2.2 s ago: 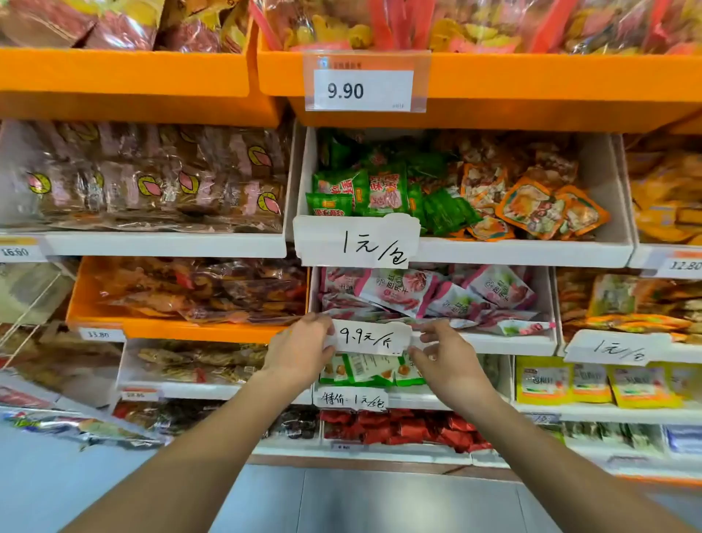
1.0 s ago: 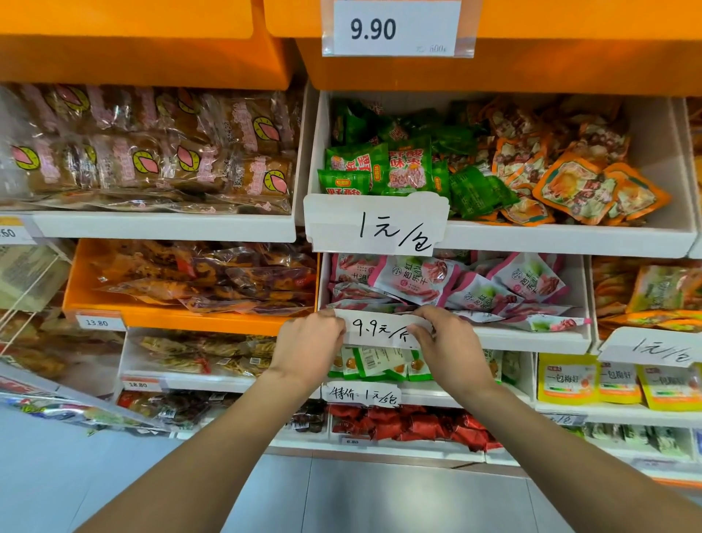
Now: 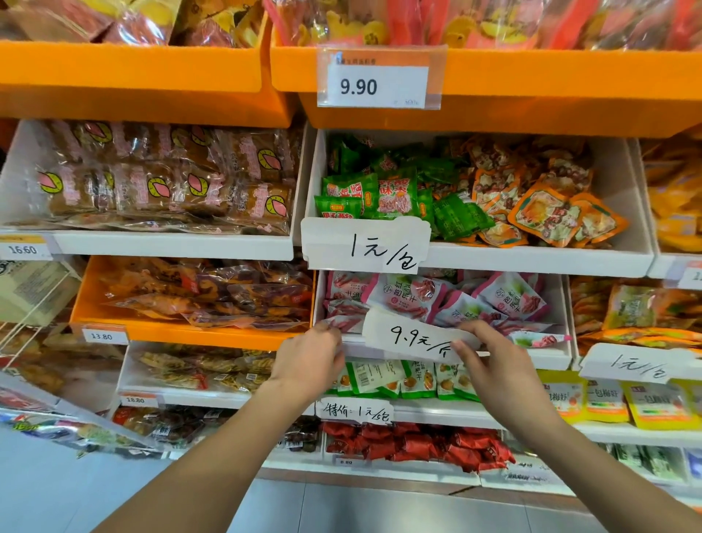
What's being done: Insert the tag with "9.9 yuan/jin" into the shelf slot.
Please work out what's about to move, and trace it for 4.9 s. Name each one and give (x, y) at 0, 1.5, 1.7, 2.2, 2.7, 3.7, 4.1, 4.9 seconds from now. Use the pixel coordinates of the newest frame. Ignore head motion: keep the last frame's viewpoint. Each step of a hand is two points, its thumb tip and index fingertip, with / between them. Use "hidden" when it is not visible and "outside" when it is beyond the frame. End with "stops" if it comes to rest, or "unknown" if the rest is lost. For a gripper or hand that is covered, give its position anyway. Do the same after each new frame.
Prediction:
white handwritten 9.9 yuan/jin tag: (420, 336) (516, 286) (519, 284) (587, 292) (612, 291) (583, 270) (533, 248) (435, 221)
white handwritten 1 yuan/pack tag: (365, 245) (382, 209) (386, 183) (494, 186) (516, 224) (508, 198) (483, 192) (483, 192)
left hand: (343, 342)/(340, 338) (366, 192)/(367, 191) (368, 167)/(370, 166) (482, 166)/(487, 160) (507, 204)/(506, 195) (480, 191)/(475, 189) (404, 216)/(400, 214) (369, 244)/(358, 269)
right hand: (455, 341)/(452, 342) (562, 299)/(559, 294) (565, 297)/(561, 291) (640, 306)/(639, 307) (669, 305)/(661, 300) (629, 284)/(627, 279) (579, 259)/(573, 252) (475, 215)/(474, 211)

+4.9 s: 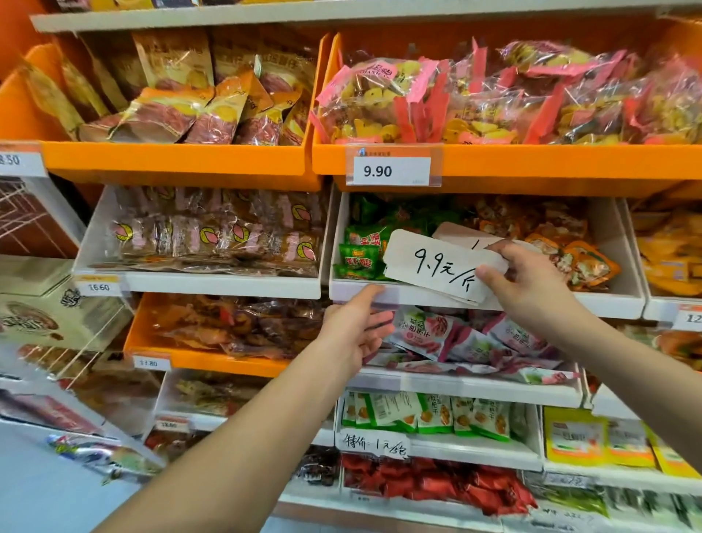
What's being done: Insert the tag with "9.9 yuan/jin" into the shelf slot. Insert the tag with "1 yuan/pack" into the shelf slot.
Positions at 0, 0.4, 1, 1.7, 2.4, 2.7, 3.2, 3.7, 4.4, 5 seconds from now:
white handwritten 9.9 yuan/jin tag: (443, 267) (449, 267) (450, 271) (430, 274) (388, 283) (384, 284) stops
left hand: (386, 286)/(376, 307) (392, 286)/(390, 303) (401, 292)/(397, 300) (400, 293)/(397, 297) (398, 292)/(394, 294) (398, 291)/(394, 292) (398, 292)/(394, 295) (398, 291)/(392, 292) (389, 300)/(373, 308) (390, 318)/(392, 328)
right hand: (477, 263)/(477, 259) (486, 263)/(486, 258) (485, 267)/(485, 256) (464, 267)/(462, 264) (421, 274)/(422, 267) (418, 272)/(422, 260) (414, 273)/(418, 262) (412, 278)/(416, 261) (422, 267)/(413, 255) (491, 248)/(511, 236)

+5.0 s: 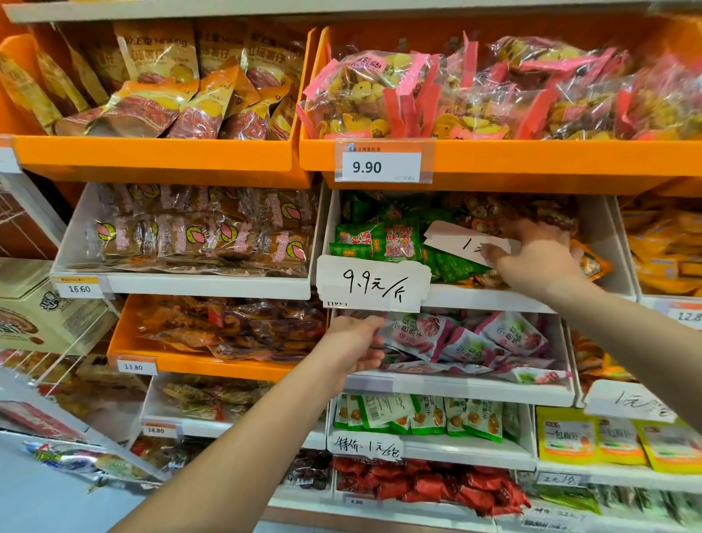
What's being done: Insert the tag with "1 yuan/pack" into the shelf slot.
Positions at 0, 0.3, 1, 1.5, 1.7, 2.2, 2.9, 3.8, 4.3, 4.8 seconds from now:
white handwritten 1 yuan/pack tag: (474, 245) (479, 248) (482, 332) (444, 384) (440, 382) (442, 386) (442, 386) (437, 389) stops
left hand: (382, 318)/(384, 328) (380, 333)/(379, 339) (373, 373)/(366, 384) (380, 376)/(375, 382) (383, 379)/(380, 381) (386, 380)/(383, 380) (397, 382)/(392, 384) (373, 376)/(378, 385) (376, 380)/(381, 388) (388, 379)/(386, 385)
right hand: (483, 246)/(503, 234) (479, 255)/(504, 239) (490, 316)/(493, 311) (454, 364)/(456, 363) (454, 365)/(455, 364) (456, 371)/(458, 370) (456, 373)/(458, 373) (451, 378)/(451, 376) stops

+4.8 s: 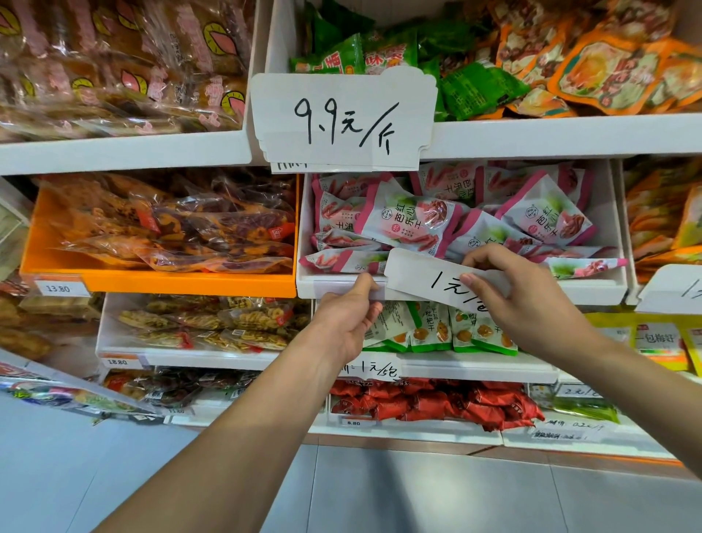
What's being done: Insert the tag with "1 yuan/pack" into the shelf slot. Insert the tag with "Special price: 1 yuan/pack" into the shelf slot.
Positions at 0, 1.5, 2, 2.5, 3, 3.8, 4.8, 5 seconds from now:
white handwritten 1 yuan/pack tag: (444, 281) (357, 282) stops
white handwritten 1 yuan/pack tag: (675, 290) (675, 290) (675, 290) (675, 290) (675, 290) (675, 290) (683, 291) (694, 284)
left hand: (379, 285)/(377, 292) (378, 286)/(377, 292) (369, 290)/(376, 298) (353, 294)/(365, 307) (349, 287)/(367, 312) (648, 277)/(648, 286) (681, 275)/(672, 280) (686, 265)/(680, 274)
right hand: (464, 277)/(464, 275) (379, 273)/(377, 262) (383, 270)/(376, 261) (383, 272)/(377, 264) (394, 275)/(394, 257) outside outside outside

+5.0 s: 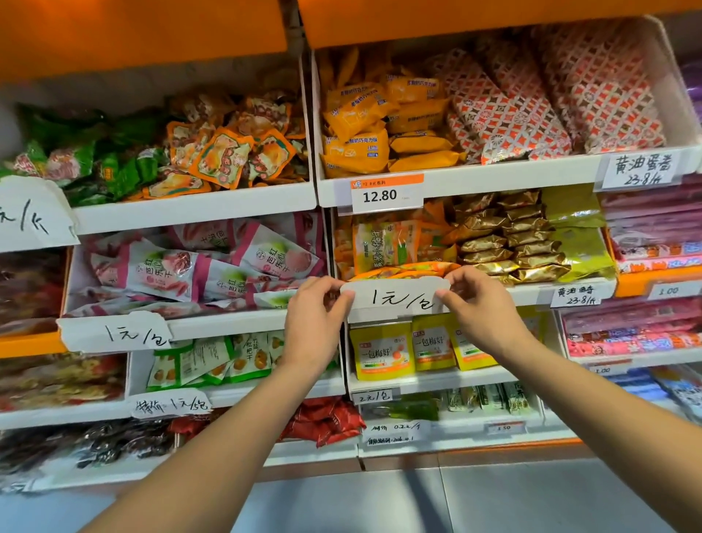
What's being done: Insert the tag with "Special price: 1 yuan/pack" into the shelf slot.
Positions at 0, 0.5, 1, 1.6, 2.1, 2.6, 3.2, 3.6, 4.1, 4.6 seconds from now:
white handwritten 1 yuan/pack tag: (395, 298) (370, 300) (277, 378) (270, 381) (279, 378) (338, 366) (319, 368) (266, 368) (254, 375) (260, 380)
white handwritten special price tag: (169, 404) (169, 404) (169, 404) (173, 403) (177, 371) (264, 356) (251, 365) (264, 357) stops
left hand: (349, 288)/(350, 295) (311, 287)/(314, 286) (200, 373)/(205, 369) (156, 394)/(164, 375) (162, 368)/(171, 361) (250, 348)/(260, 342) (231, 356)/(234, 346) (154, 397)/(151, 420) (158, 405)/(163, 412) (165, 409)/(171, 410)
right hand: (438, 289)/(442, 292) (394, 302)/(396, 294) (271, 378)/(272, 377) (245, 381)/(247, 380) (255, 379)/(257, 376) (320, 366)/(320, 366) (301, 368)/(301, 366) (245, 369)/(246, 368) (228, 377)/(230, 375) (234, 384)/(235, 381)

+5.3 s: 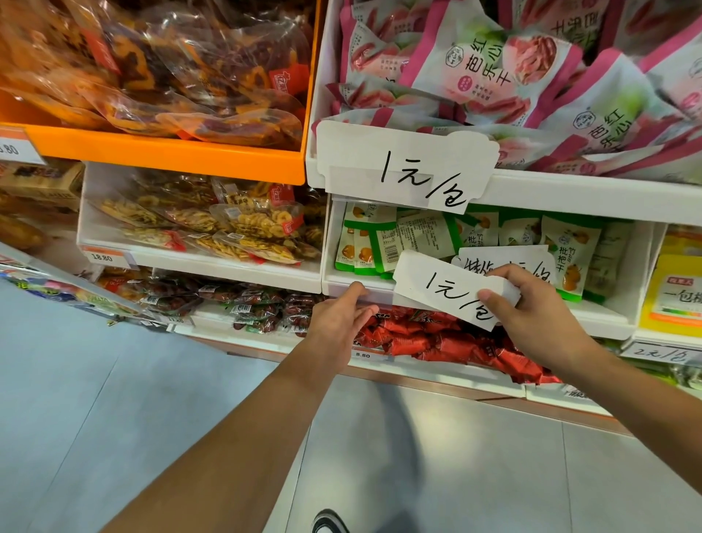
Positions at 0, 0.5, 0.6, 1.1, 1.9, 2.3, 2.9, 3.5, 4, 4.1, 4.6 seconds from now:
white handwritten 1 yuan/pack tag: (454, 290) (431, 284) (421, 284) (381, 288) (377, 289) (371, 290) (346, 286) (354, 288) stops
white handwritten special price tag: (505, 262) (505, 262) (505, 262) (505, 262) (505, 262) (503, 270) (504, 283) (505, 290) (550, 302) (581, 305) outside
left hand: (373, 294)/(373, 299) (371, 294)/(373, 298) (372, 295)/(373, 298) (371, 295)/(374, 300) (370, 291)/(371, 302) (367, 287)/(373, 300) (421, 266)/(419, 283) (432, 266)/(428, 283) (506, 261)/(491, 252) (538, 266)/(524, 265) outside
right hand: (483, 289)/(481, 283) (458, 278)/(454, 273) (446, 278)/(443, 275) (403, 281)/(402, 277) (446, 259)/(438, 258) (524, 271)/(516, 241) (508, 283)/(510, 258) (514, 283)/(518, 273) (564, 280)/(570, 277) (603, 283)/(614, 281) outside

